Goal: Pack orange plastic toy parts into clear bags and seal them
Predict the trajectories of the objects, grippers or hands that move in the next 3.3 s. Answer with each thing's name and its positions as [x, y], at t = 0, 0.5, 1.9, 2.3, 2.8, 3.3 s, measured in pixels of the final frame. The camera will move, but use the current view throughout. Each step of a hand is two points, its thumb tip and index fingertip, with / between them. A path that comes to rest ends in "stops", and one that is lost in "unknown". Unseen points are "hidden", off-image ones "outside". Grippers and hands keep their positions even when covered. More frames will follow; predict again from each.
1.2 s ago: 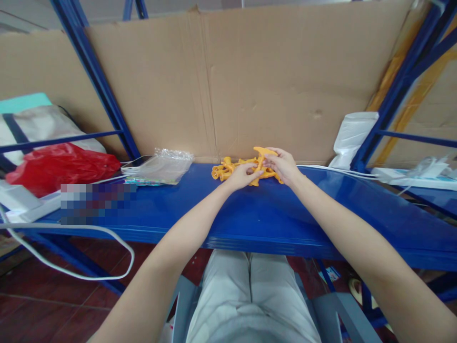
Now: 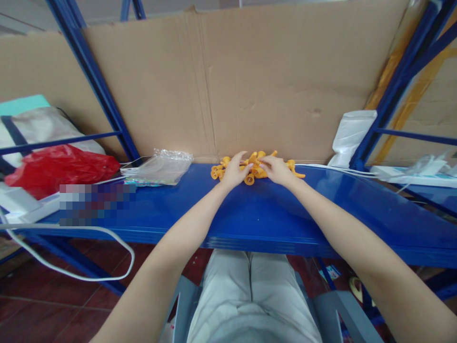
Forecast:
orange T-shaped plastic toy part: [250, 156] [245, 158] stops
orange funnel-shaped plastic toy part: hidden hidden [272, 158] [276, 158] [319, 155] [313, 169]
left hand: [250, 164]/[250, 159] [242, 161]/[246, 159] [238, 159]/[240, 159] stops
right hand: [259, 165]/[253, 163] [263, 160]/[263, 159] [274, 165]/[269, 155] [277, 163]/[274, 156] [310, 159]/[315, 158] [307, 173]/[311, 172]

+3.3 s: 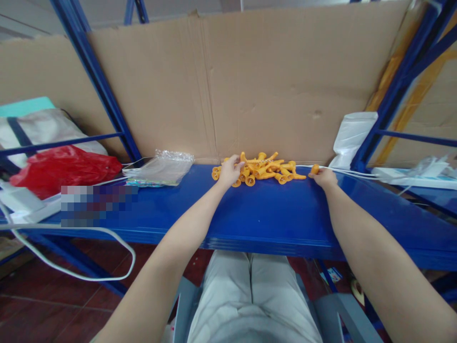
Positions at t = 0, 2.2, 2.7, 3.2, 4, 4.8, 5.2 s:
orange T-shaped plastic toy part: [243, 159] [215, 160] [210, 164] [206, 168] [203, 166] stops
orange funnel-shaped plastic toy part: [314, 171] [301, 166] stops
left hand: [242, 163]/[243, 162] [209, 153]/[208, 159] unknown
right hand: [308, 174]/[312, 173] [302, 172]/[303, 167] [303, 172]/[304, 167] [302, 172]/[302, 169] [303, 172]/[301, 170] stops

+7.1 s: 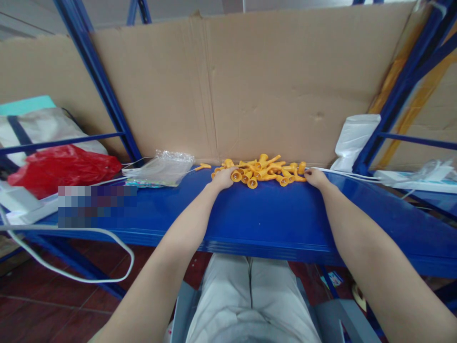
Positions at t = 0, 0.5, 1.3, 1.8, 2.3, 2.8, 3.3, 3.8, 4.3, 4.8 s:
orange plastic toy with T-handle and flared end: [230, 174] [232, 162] [238, 153] [243, 156] [247, 155] [247, 165] [246, 159] stops
left hand: [232, 178]/[239, 169] [230, 168]/[236, 157] [241, 165]/[240, 141] [242, 165]/[242, 144] [238, 156]/[233, 150] [239, 162]/[237, 164] [237, 159]/[237, 161] [236, 160]/[235, 160] [234, 161]/[235, 161] [237, 158]/[234, 159]
right hand: [305, 174]/[301, 173] [308, 149]/[307, 148] [241, 165]/[248, 171] [250, 165]/[252, 162] [255, 163]/[256, 159] [258, 169]/[256, 162] [261, 162]/[256, 154] [258, 161]/[254, 156] [256, 166]/[253, 160] [257, 160]/[256, 156]

